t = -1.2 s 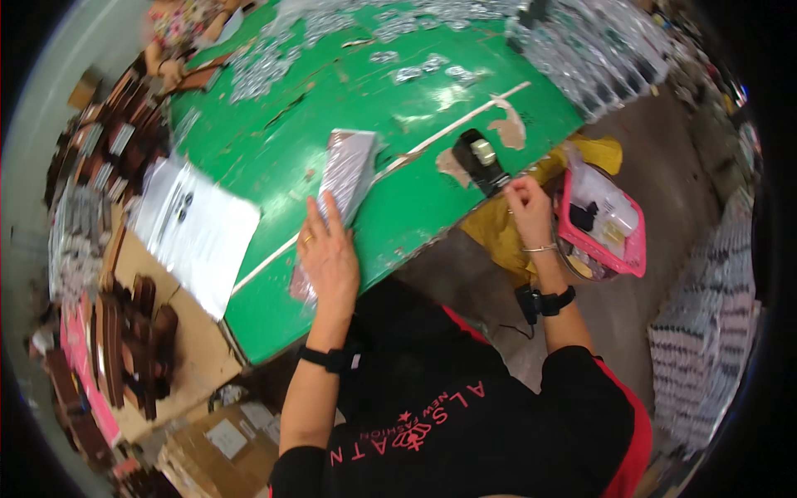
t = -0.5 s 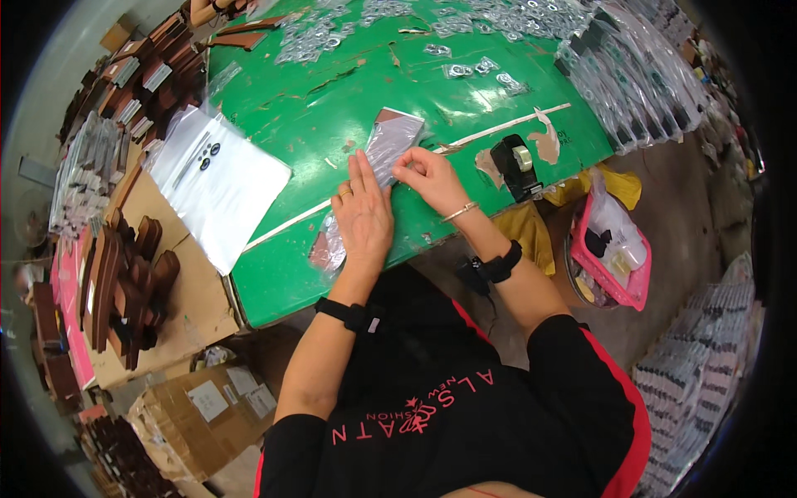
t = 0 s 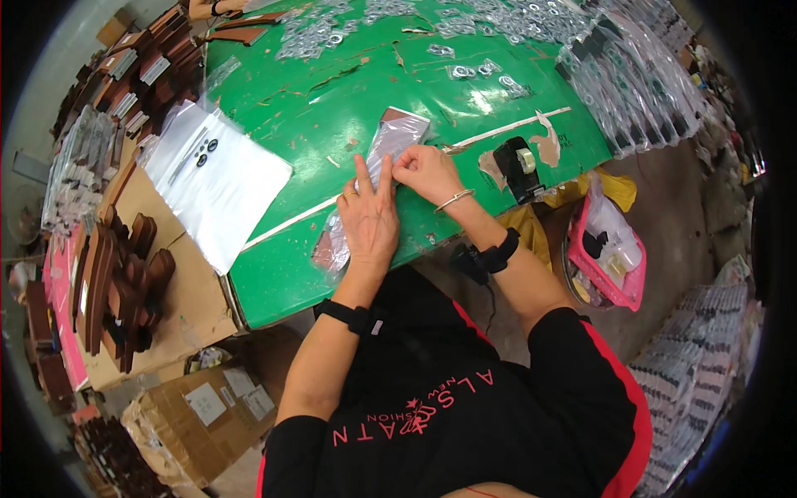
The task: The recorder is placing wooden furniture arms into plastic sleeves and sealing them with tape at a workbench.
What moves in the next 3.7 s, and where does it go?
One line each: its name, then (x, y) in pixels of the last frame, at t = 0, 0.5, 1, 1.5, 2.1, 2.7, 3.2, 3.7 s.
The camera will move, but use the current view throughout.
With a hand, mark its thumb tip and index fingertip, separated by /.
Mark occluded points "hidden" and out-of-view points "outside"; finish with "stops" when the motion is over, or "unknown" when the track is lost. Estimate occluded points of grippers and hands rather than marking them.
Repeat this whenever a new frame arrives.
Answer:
wooden furniture arm in clear plastic sleeve: (371, 189) (368, 183) (343, 180) (339, 230) (377, 185) (584, 97) (574, 106) (577, 105)
left hand: (388, 190)/(387, 155) (374, 179)/(373, 154) (333, 169)/(339, 153) (347, 240)/(341, 216) (375, 192)/(385, 157) (432, 196)/(421, 160) (301, 240)/(296, 220) (244, 262)/(242, 243)
right hand: (395, 168)/(404, 171) (395, 185)/(406, 168) (356, 172)/(371, 158) (346, 218)/(354, 196) (403, 267)/(370, 252) (587, 163)/(604, 142) (582, 154)/(597, 136) (591, 154)/(589, 135)

